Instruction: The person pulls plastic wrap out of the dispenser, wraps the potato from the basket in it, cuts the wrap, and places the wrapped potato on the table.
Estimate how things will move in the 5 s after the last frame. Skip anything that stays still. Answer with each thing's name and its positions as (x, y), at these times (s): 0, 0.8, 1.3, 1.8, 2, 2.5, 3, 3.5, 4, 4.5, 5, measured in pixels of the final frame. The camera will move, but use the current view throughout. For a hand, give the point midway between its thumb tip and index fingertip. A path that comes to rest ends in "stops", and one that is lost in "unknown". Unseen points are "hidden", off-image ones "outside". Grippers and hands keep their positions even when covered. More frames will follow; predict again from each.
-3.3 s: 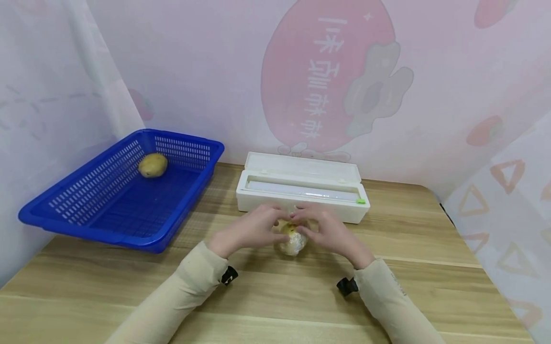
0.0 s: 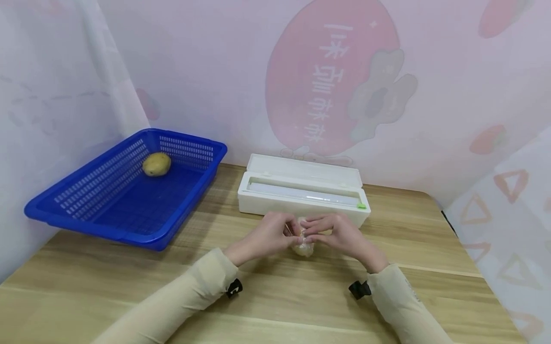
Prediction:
left hand: (290, 238) (293, 230) (290, 230) (290, 231) (290, 231) (289, 232) (289, 230) (288, 230) (289, 231) (289, 229) (284, 226)
right hand: (294, 237) (301, 225) (296, 230) (294, 227) (293, 226) (290, 231) (291, 233) (292, 228) (293, 228) (291, 227) (307, 235)

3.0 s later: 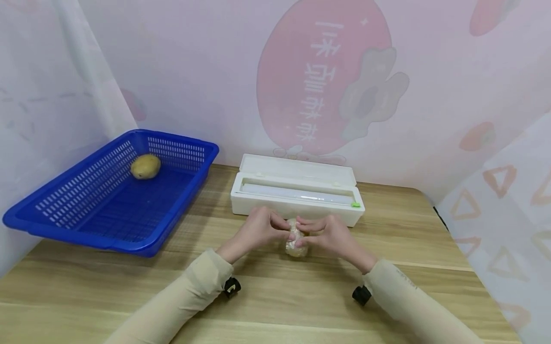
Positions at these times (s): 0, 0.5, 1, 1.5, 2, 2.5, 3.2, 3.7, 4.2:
plastic-wrapped potato: (296, 242) (297, 243) (297, 243) (297, 242) (299, 241) (299, 241) (303, 234) (304, 232) (300, 249)
left hand: (284, 232) (283, 231) (284, 233) (284, 231) (278, 227) (283, 239) (291, 227) (292, 220) (285, 232)
right hand: (286, 234) (287, 229) (288, 229) (285, 228) (302, 235) (299, 239) (299, 231) (298, 228) (296, 239)

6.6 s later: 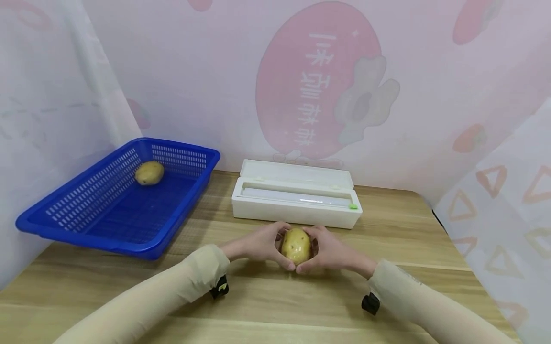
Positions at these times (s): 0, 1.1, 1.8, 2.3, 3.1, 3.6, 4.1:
plastic-wrapped potato: (296, 247) (362, 244) (376, 220) (373, 220) (376, 220) (376, 221) (373, 223)
left hand: (283, 244) (276, 232) (273, 233) (273, 236) (273, 237) (272, 235) (249, 205)
right hand: (286, 248) (346, 243) (362, 218) (361, 217) (363, 219) (367, 211) (342, 197)

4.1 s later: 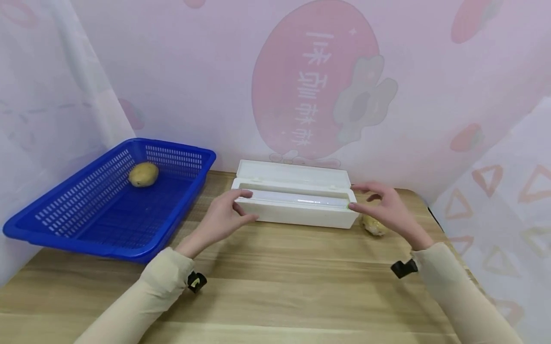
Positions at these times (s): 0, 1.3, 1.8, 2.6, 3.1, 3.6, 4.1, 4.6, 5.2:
left hand: (246, 206) (237, 197) (237, 196) (238, 195) (236, 192) (236, 194) (236, 192) (234, 189) (235, 179)
right hand: (340, 197) (334, 201) (333, 203) (331, 204) (331, 200) (332, 200) (333, 202) (333, 201) (340, 187)

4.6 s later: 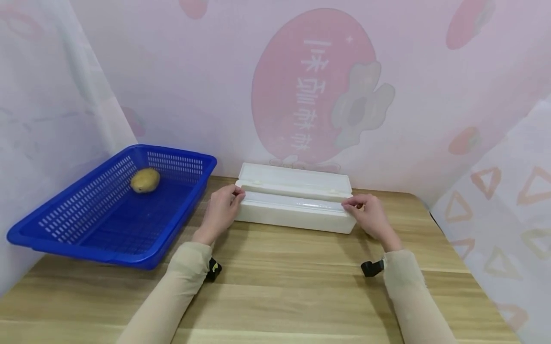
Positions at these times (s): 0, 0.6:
right hand: (333, 205) (340, 191)

